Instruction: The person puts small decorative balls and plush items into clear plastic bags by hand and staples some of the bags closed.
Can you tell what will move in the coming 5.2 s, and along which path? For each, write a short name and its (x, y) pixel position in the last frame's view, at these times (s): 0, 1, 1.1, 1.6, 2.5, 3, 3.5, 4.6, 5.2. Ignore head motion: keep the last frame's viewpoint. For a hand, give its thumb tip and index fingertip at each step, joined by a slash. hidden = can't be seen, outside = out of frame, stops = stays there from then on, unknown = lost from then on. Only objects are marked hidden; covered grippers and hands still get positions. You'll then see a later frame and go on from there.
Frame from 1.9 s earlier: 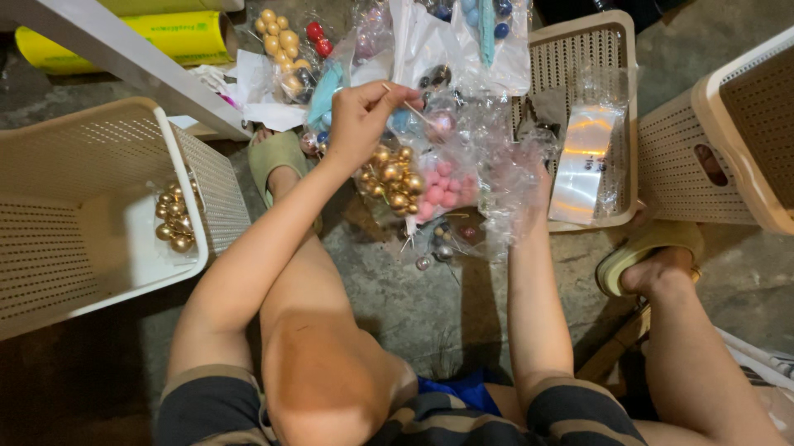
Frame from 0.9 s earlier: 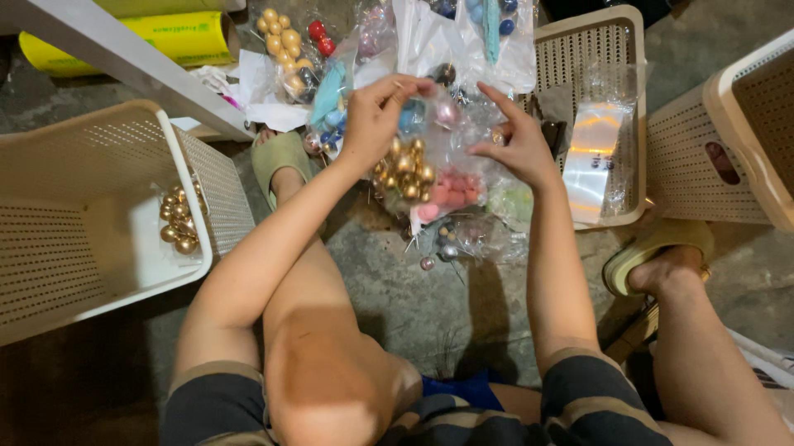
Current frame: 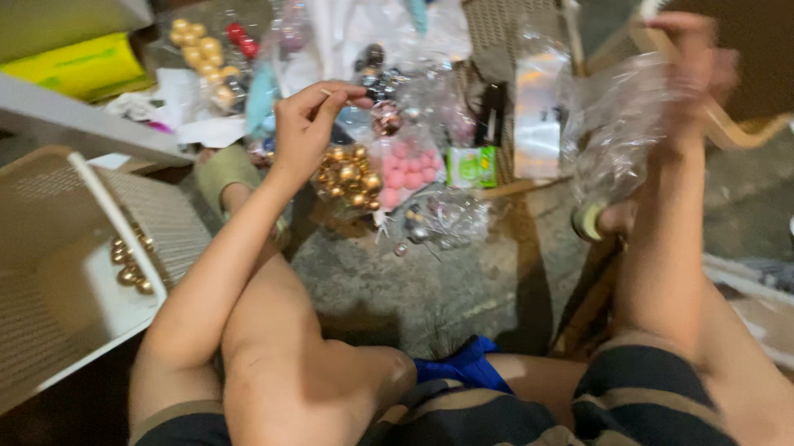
clear bag of gold balls: (347, 177) (363, 193) (363, 193) (384, 199) (360, 181) (365, 156) (363, 161) (347, 125) (376, 140)
metallic pink ball on a stick: (386, 119) (398, 151) (398, 148) (431, 155) hidden hidden hidden hidden hidden
crumpled clear plastic wrapper: (617, 130) outside outside hidden hidden hidden hidden hidden hidden
left hand: (342, 86)/(358, 87) (359, 113)/(370, 118) (362, 112)/(374, 117) (402, 120)/(417, 120) (361, 120)/(350, 104) (350, 134)/(339, 97) (348, 131)/(324, 110) (335, 136)/(331, 121) (367, 160)/(373, 132)
right hand: (650, 72)/(628, 57) (704, 181)/(699, 175) (697, 170)/(697, 156) (502, 140)/(495, 91) (375, 139)/(374, 143) (395, 111)/(381, 112) (387, 117)/(371, 113) (378, 120)/(385, 99) (388, 119)/(380, 113)

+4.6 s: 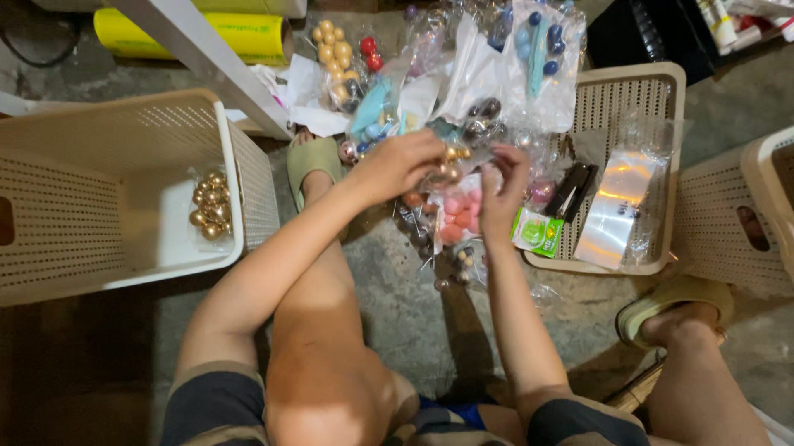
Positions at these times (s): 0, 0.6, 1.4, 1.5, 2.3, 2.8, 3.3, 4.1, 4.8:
clear bag of gold balls: (449, 161) (469, 182) (444, 158) (446, 158) (440, 158) (444, 157) (450, 161) (449, 170) (443, 169)
left hand: (436, 167)/(438, 153) (456, 197)/(473, 175) (437, 140)/(435, 135) (439, 142)/(436, 136) (442, 147)/(436, 142) (449, 152)/(445, 135) (456, 154)/(455, 120) (456, 153)/(457, 121) (453, 146)/(450, 124)
right hand: (477, 165)/(491, 149) (485, 167)/(480, 159) (477, 162)/(507, 142) (469, 163)/(495, 137) (475, 151)/(481, 135) (468, 155)/(472, 148) (470, 157)/(484, 153) (468, 155)/(475, 156) (470, 153)/(479, 146)

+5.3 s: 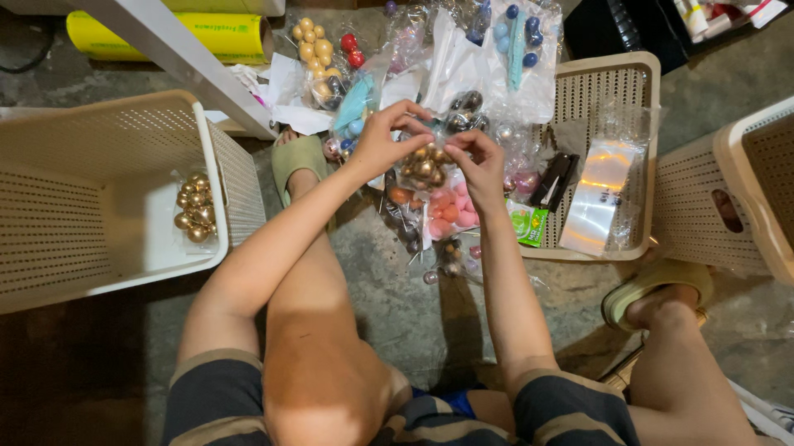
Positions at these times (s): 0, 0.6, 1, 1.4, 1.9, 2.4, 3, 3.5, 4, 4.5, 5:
clear bag of gold balls: (424, 165) (418, 170) (420, 168) (423, 173) (436, 167) (443, 160) (447, 172) (443, 173) (446, 183) (436, 160) (122, 111)
black stapler: (555, 181) (555, 181) (555, 181) (555, 181) (555, 181) (564, 167) (585, 153) (507, 139) (509, 138) (548, 158) (535, 148)
left hand: (428, 138)/(425, 120) (413, 141)/(421, 141) (412, 152)/(418, 149) (437, 156)/(433, 137) (457, 139)/(455, 134) (448, 130)/(450, 121) (462, 143)/(453, 120) (464, 153)/(452, 132) (468, 159)/(459, 138) (429, 139)/(432, 116) (35, 124)/(11, 111)
right hand: (447, 148)/(449, 141) (453, 154)/(450, 149) (450, 149)/(444, 141) (445, 161)/(446, 158) (502, 148)/(511, 136) (542, 175)/(585, 167) (620, 143)/(596, 139) (535, 124)/(521, 125) (537, 119)/(525, 126) (598, 148)/(569, 142) (591, 130)/(568, 119)

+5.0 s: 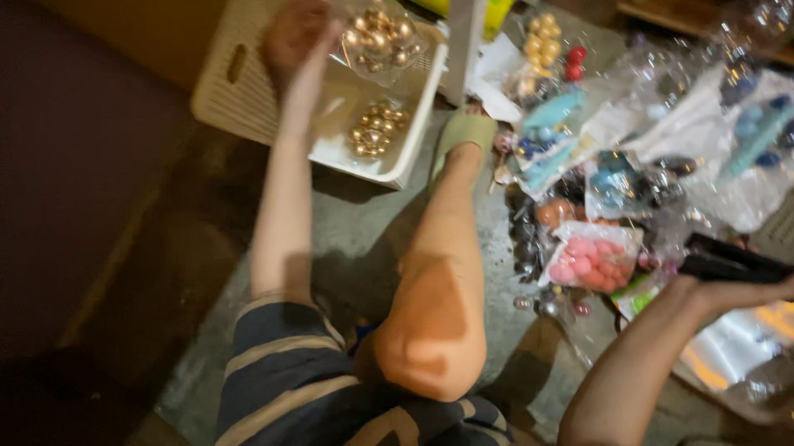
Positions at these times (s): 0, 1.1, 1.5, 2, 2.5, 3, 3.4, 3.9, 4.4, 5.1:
clear bag of gold balls: (378, 41) (332, 113) stops
black stapler: (737, 263) (723, 323) (701, 334) stops
shiny pack of clear plastic bags: (739, 349) (739, 349) (792, 353) outside outside outside outside outside outside outside
left hand: (345, 23)/(335, 7) (558, 246)/(578, 238) (573, 257)/(593, 252) outside outside outside outside outside outside outside
right hand: outside/(783, 254) (708, 318)/(759, 320) (760, 344)/outside outside outside outside outside outside outside outside

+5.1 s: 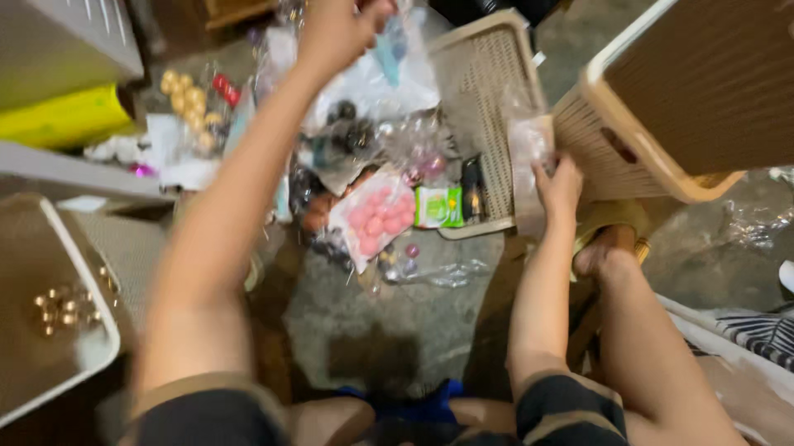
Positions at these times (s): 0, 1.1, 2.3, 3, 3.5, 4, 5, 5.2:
shiny pack of clear plastic bags: (532, 171) (468, 208) stops
single small clear plastic bag: (395, 43) (335, 219) (342, 230) (348, 226) (352, 227) (352, 225) (341, 228) (358, 211)
left hand: (386, 11)/(384, 16) (300, 207)/(313, 181) (319, 207)/(333, 206) (327, 206)/(341, 199) (330, 212)/(343, 204) (332, 205)/(342, 198) (330, 205)/(324, 211) (330, 216)/(335, 210)
right hand: (539, 161)/(558, 162) (354, 218)/(370, 224) (350, 215)/(359, 220) (345, 209)/(361, 204) (351, 212)/(369, 206) (354, 206)/(366, 205) (340, 211)/(338, 211) (372, 183)/(378, 202)

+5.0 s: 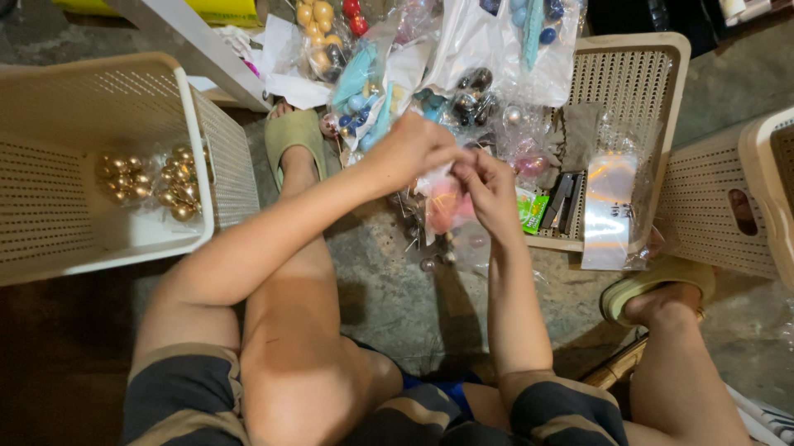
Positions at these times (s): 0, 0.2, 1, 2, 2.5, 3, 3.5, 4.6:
single small clear plastic bag: (457, 183) (479, 172) (474, 168) (461, 168) (450, 131) (442, 151) (444, 126) (475, 157)
left hand: (462, 157)/(449, 160) (462, 167)/(465, 163) (472, 155)/(457, 159) (449, 175)/(439, 171) (450, 156)/(441, 152) (441, 147)/(428, 150) (444, 182)/(444, 177) (447, 194)/(486, 119)
right hand: (460, 165)/(456, 165) (499, 148)/(492, 170) (489, 149)/(494, 169) (449, 183)/(465, 185) (478, 154)/(479, 161) (441, 181)/(442, 171) (460, 162)/(457, 135) (522, 157)/(463, 148)

